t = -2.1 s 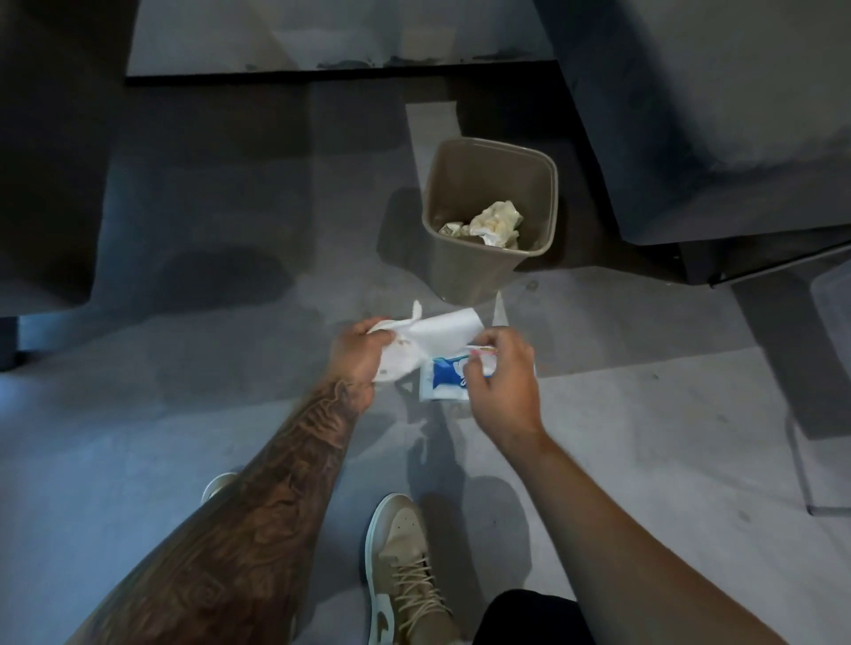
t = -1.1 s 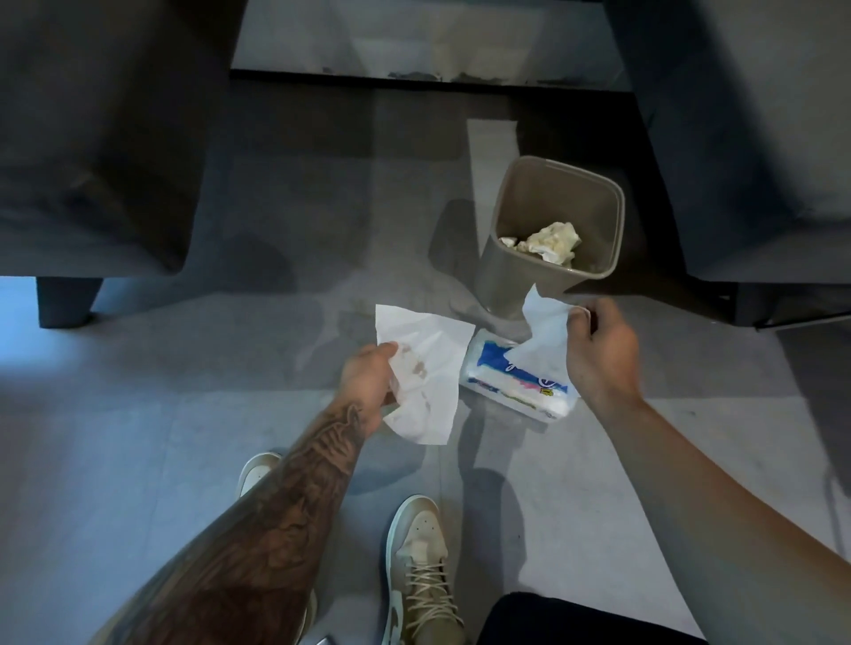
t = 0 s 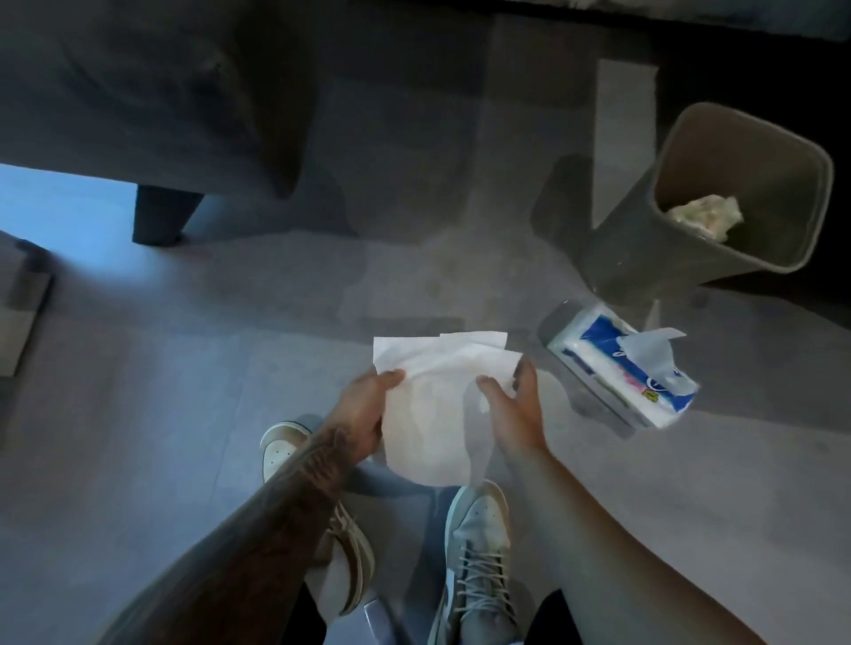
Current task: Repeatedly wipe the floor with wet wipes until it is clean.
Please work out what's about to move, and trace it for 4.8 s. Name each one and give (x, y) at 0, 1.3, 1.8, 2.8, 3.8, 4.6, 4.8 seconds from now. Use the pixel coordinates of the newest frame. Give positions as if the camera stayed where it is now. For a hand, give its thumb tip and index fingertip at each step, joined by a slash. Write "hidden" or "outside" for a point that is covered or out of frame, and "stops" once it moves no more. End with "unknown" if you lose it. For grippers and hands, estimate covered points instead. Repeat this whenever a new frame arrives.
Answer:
white wipe sheets: (440, 406) (451, 367) (494, 285) (478, 318) (438, 330) (505, 358) (513, 366)
left hand: (404, 377)/(409, 373) (390, 427)/(355, 352) stops
right hand: (476, 379)/(499, 357) (433, 388)/(442, 352) (464, 285)/(491, 264) (463, 327)/(460, 314) (439, 356)/(445, 326) (499, 380)/(514, 354) (504, 383)/(525, 360)

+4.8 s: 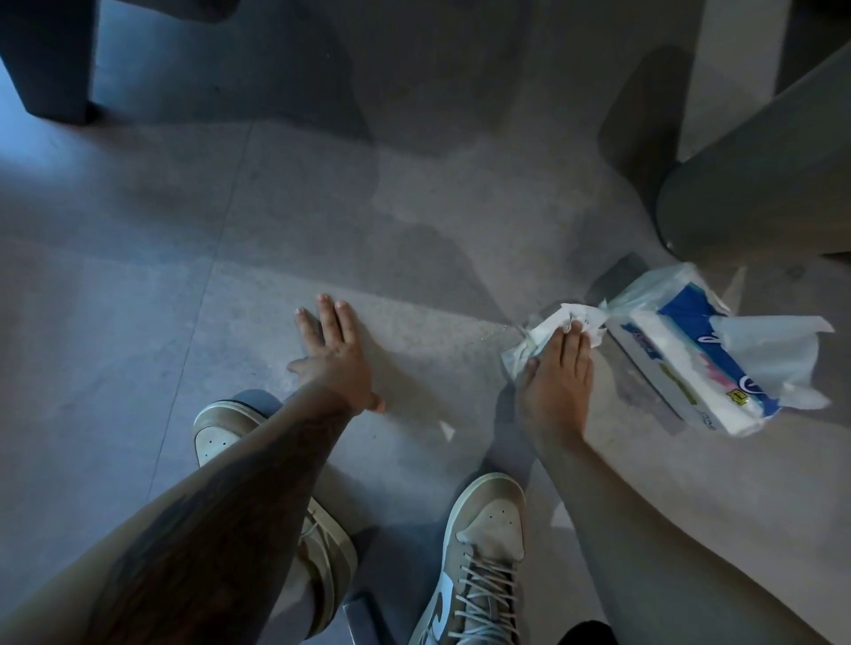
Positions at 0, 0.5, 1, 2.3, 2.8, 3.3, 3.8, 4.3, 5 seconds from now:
white wipe sheets: (551, 336) (452, 306) (526, 290) (458, 264) (531, 238) (412, 297) (466, 194) (558, 169) (401, 220)
right hand: (537, 358)/(567, 331) (468, 306)/(461, 290) (538, 305)/(541, 303) (461, 293)/(462, 273) (538, 246)/(537, 233) (417, 313)/(411, 296) (470, 209)/(470, 194) (556, 179)/(561, 173) (403, 245)/(399, 217)

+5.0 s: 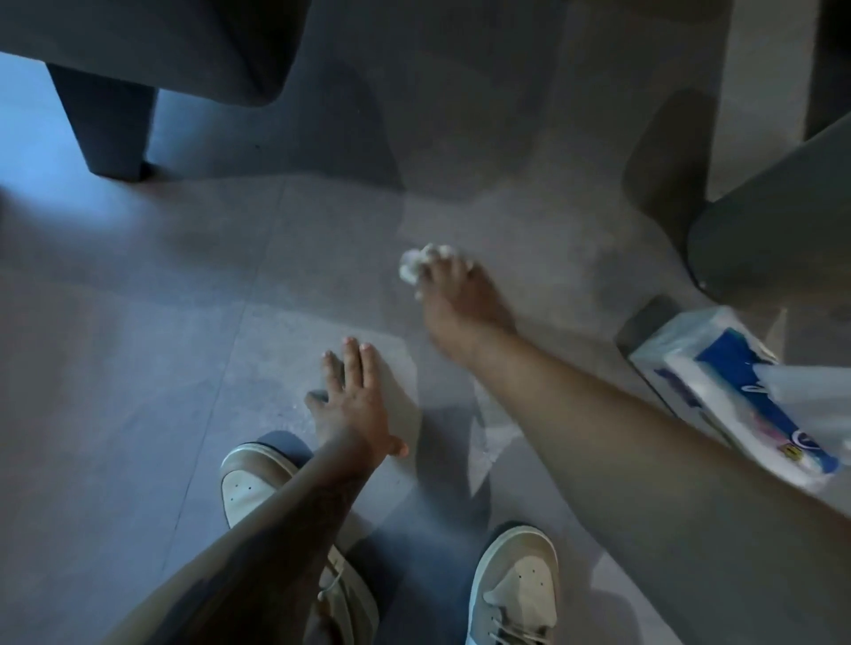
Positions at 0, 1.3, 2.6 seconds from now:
white wipe sheets: (425, 263) (522, 404) outside
left hand: (404, 447)/(361, 345) (411, 449)/(360, 344) outside
right hand: (428, 288)/(424, 260) (529, 411)/(523, 400) outside

